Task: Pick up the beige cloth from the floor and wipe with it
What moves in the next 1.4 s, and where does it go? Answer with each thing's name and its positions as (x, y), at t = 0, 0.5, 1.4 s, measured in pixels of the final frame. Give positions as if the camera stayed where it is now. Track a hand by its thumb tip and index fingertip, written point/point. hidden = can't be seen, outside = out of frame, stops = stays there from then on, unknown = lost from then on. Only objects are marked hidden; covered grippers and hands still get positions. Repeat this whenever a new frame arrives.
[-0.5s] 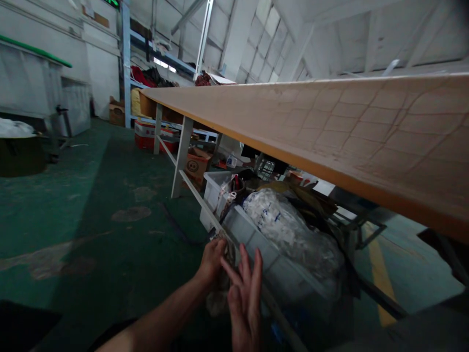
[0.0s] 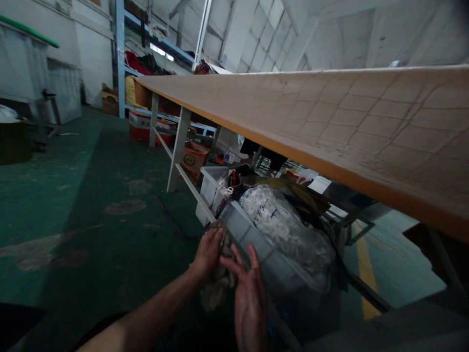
beige cloth: (220, 274) (224, 261) (217, 251)
left hand: (226, 228)/(225, 237) (242, 242)/(239, 252) (233, 229)/(229, 240)
right hand: (255, 271)/(251, 247) (267, 261)/(244, 245) (238, 276)/(226, 249)

